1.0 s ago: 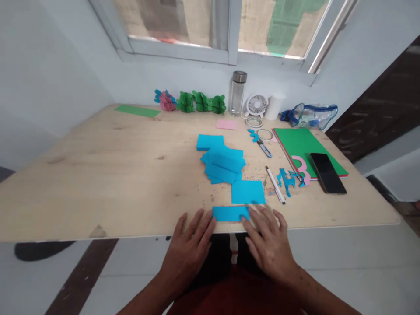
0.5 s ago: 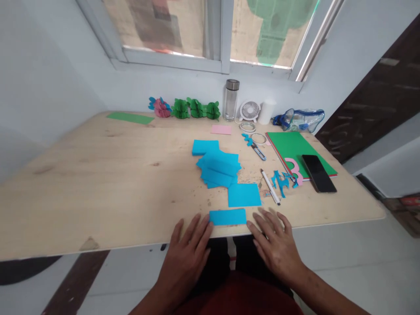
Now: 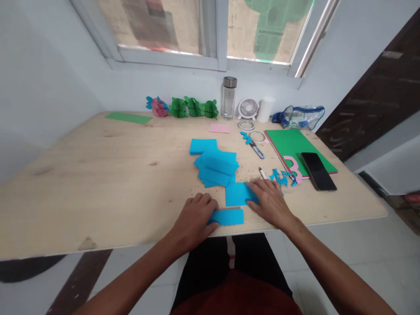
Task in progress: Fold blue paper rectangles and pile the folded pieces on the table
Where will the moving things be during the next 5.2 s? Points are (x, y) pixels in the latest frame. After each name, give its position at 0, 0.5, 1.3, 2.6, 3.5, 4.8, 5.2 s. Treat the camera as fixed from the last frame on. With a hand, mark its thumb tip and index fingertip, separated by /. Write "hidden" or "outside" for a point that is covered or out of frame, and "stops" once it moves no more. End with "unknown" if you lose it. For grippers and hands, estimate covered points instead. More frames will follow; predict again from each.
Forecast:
folded blue paper strip: (226, 217) (217, 188) (216, 171) (216, 175) stops
blue paper rectangle: (241, 193) (241, 192) (241, 192) (229, 208) (226, 211) stops
left hand: (214, 224)/(216, 215) (206, 192)/(209, 187) (217, 174)/(221, 172) (216, 220)/(219, 220) (223, 235)/(229, 221) (226, 241)/(227, 219) (225, 240)/(228, 219)
right hand: (249, 200)/(247, 187) (247, 198)/(248, 183) (249, 196)/(248, 184) (245, 210)/(237, 211) (238, 209)/(236, 201) (236, 218)/(233, 208) (234, 219)/(229, 208)

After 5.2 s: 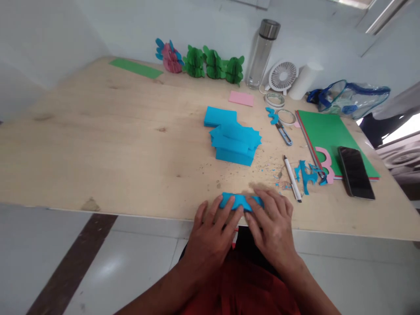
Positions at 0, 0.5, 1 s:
left hand: (236, 230)/(242, 210) (223, 209)/(227, 189) (225, 207)/(231, 191)
right hand: (250, 213)/(245, 199) (244, 211)/(236, 201) (242, 211)/(236, 199)

